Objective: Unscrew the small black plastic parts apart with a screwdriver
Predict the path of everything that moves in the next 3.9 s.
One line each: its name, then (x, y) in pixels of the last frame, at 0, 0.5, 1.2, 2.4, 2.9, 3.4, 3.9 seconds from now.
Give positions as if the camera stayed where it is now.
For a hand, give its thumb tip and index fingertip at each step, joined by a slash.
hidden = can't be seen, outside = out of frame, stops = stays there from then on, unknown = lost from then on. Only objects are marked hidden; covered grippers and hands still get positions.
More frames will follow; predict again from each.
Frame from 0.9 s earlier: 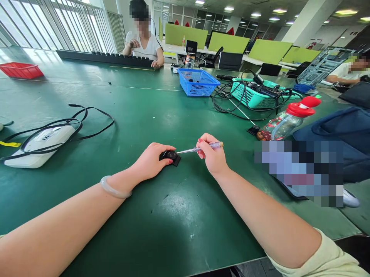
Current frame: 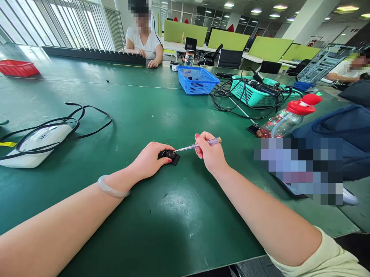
clear-handled screwdriver: (199, 145) (199, 145) (199, 146) (196, 139) stops
right hand: (194, 133)/(201, 146) (195, 133)/(201, 146) (187, 141)/(196, 149) (199, 135)/(207, 120) (201, 133)/(202, 120) stops

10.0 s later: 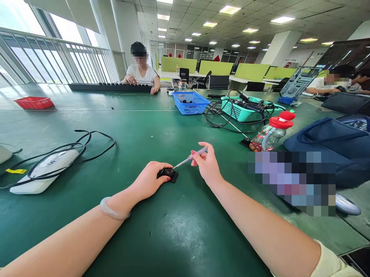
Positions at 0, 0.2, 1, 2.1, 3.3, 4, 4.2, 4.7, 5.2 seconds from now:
clear-handled screwdriver: (191, 158) (190, 158) (188, 159) (188, 161) (185, 162) (183, 164) (183, 163) (182, 165) (182, 167)
black plastic insert with metal contacts: hidden hidden hidden (170, 175) (164, 192) stops
right hand: (191, 149)/(198, 145) (191, 150)/(198, 145) (189, 151)/(195, 147) (190, 153)/(195, 148) (187, 164)/(185, 152) (185, 165)/(182, 154) (186, 165)/(182, 153) (183, 166)/(176, 157) (176, 170)/(174, 158)

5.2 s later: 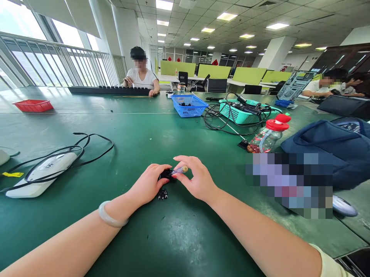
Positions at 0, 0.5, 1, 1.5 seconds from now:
left hand: (168, 178)/(172, 169) (168, 174)/(173, 167) (168, 175)/(173, 167) (158, 164)/(164, 158)
right hand: (174, 173)/(172, 161) (174, 172)/(171, 165) (178, 171)/(173, 160) (184, 170)/(181, 160)

